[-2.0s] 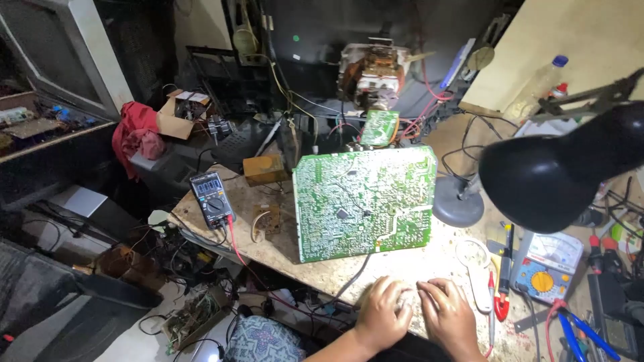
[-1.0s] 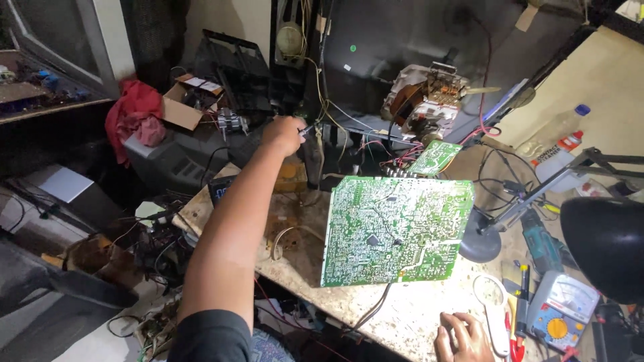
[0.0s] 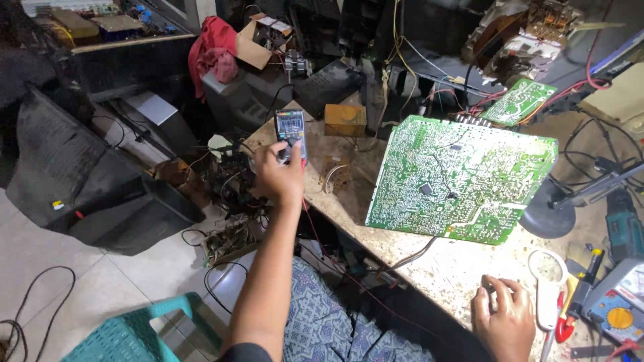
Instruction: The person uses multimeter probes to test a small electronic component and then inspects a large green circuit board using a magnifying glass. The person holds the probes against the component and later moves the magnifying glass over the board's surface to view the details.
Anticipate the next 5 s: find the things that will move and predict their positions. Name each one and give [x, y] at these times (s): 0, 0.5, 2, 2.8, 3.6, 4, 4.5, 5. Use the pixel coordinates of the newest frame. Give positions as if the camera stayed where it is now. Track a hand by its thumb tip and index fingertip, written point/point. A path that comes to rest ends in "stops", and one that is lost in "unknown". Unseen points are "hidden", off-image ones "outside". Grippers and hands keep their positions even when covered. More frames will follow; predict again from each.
black-tipped grey multimeter probe: [283, 156] [289, 154] [284, 138] hidden hidden [295, 296] [418, 335] [475, 284]
left hand: [296, 144]/[288, 148] [297, 144]/[295, 146] [306, 135]/[295, 150] [308, 141]/[301, 155] [23, 172]/[16, 148] [332, 299]/[337, 292] [440, 337]/[441, 326] [491, 294]/[487, 280]
right hand: [484, 291]/[489, 279] [484, 293]/[487, 279] [483, 294]/[487, 280] [484, 294]/[489, 280] [485, 291]/[494, 281] [424, 330]/[422, 315] [501, 341]/[501, 337] [544, 333]/[558, 326]

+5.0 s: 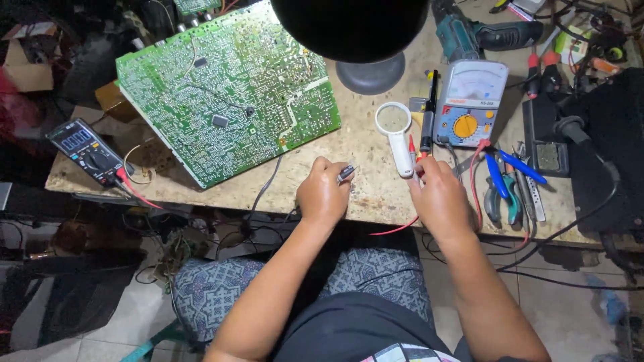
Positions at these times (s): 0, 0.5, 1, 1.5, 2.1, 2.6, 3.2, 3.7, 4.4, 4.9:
black-tipped grey multimeter probe: [343, 176] [321, 184] [332, 198] [338, 200] [347, 191] [344, 190] [344, 192] [348, 194] [335, 227] [295, 217]
red-tipped grey multimeter probe: [415, 166] [432, 188] [368, 206] [358, 207] [366, 201] [364, 201] [364, 202] [370, 205] [361, 220] [375, 164]
small black capacitor: [350, 169] [351, 176] [347, 180] [333, 190] [319, 170] [318, 170] [320, 174] stops
left hand: [350, 179]/[343, 168] [352, 185]/[349, 171] [350, 186]/[351, 177] [334, 193]/[337, 183] [321, 176]/[315, 165] [320, 176]/[315, 167] [320, 178]/[316, 169] [318, 177]/[320, 172] [325, 207]/[327, 197] [314, 196]/[309, 187]
right hand: [411, 183]/[418, 170] [431, 197]/[432, 181] [343, 219]/[347, 199] [346, 215]/[347, 206] [348, 202]/[351, 192] [347, 199]/[349, 190] [346, 201]/[348, 192] [349, 203]/[350, 193] [340, 228]/[341, 208] [377, 169]/[371, 150]

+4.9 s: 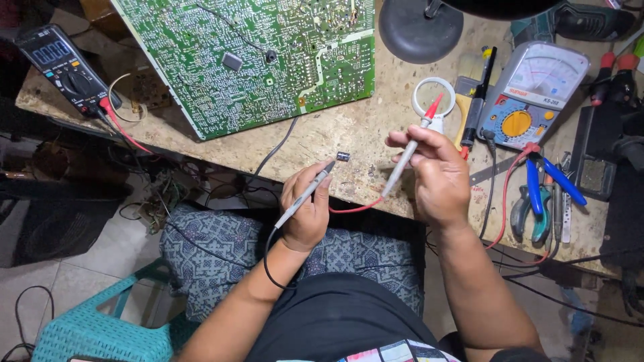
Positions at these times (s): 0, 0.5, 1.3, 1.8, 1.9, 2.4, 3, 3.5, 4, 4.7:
black-tipped grey multimeter probe: [305, 195] [325, 189] [318, 177] [320, 176] [319, 176] [321, 178] stops
red-tipped grey multimeter probe: [409, 151] [375, 168] [403, 157] stops
left hand: [331, 175]/[327, 163] [349, 174]/[344, 160] [341, 167]/[340, 159] [342, 168]/[341, 159] [342, 168]/[342, 158] [341, 171]/[341, 161] [338, 172]/[343, 158] stops
right hand: [410, 157]/[408, 133] [360, 162]/[358, 157] [378, 157]/[376, 155] [378, 156]/[375, 154] [378, 157]/[375, 154] [375, 159]/[372, 158] [381, 154]/[379, 156] stops

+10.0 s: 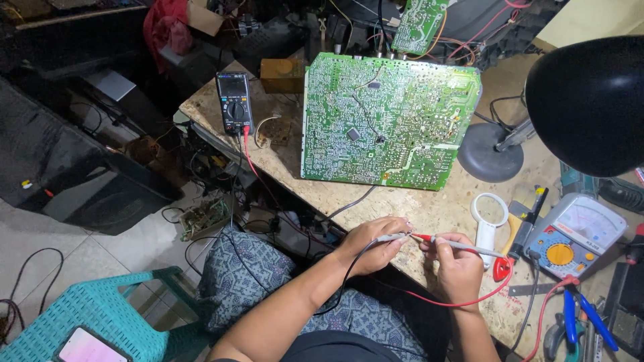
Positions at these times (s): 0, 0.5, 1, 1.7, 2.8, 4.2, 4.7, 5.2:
black-tipped grey multimeter probe: [390, 237] [391, 237] [391, 237] [391, 237] [489, 247] [431, 206] stops
red-tipped grey multimeter probe: [459, 245] [459, 245] [459, 246] [458, 245] [484, 258] [438, 234] stops
white magnifying glass: [487, 226] [487, 226] [487, 226] [487, 226] [487, 226] [530, 176] [428, 174] [444, 166]
left hand: [401, 241]/[409, 231] [400, 241]/[409, 231] [402, 241]/[409, 231] [401, 240]/[409, 231] [423, 239]/[430, 231] [414, 222]/[415, 219] [414, 219]/[415, 213] [419, 216]/[402, 190]
right hand: [439, 239]/[437, 240] [440, 238]/[437, 240] [440, 239]/[437, 240] [440, 237]/[437, 240] [455, 258]/[454, 249] [512, 192]/[540, 168] [423, 182]/[432, 168] [425, 177]/[429, 173]

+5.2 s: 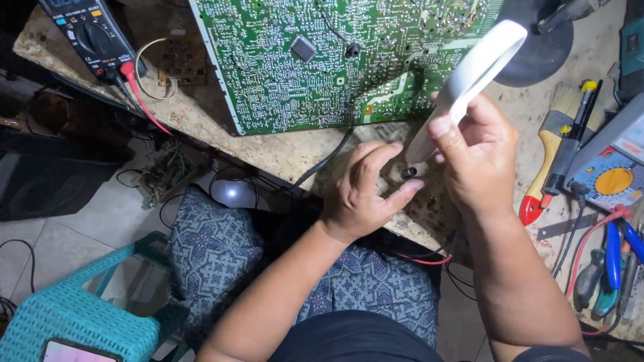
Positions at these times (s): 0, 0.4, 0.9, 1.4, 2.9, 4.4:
white magnifying glass: [461, 93] [398, 121] [302, 114] [343, 133] [338, 130] [300, 113]
left hand: [423, 180]/[396, 148] [368, 161]/[351, 134] [309, 142]/[273, 128] [333, 153]/[310, 133] [327, 154]/[303, 136] [289, 136]/[257, 115]
right hand: [432, 120]/[437, 108] [393, 170]/[405, 134] [402, 197]/[402, 161] [400, 186]/[408, 173] stops

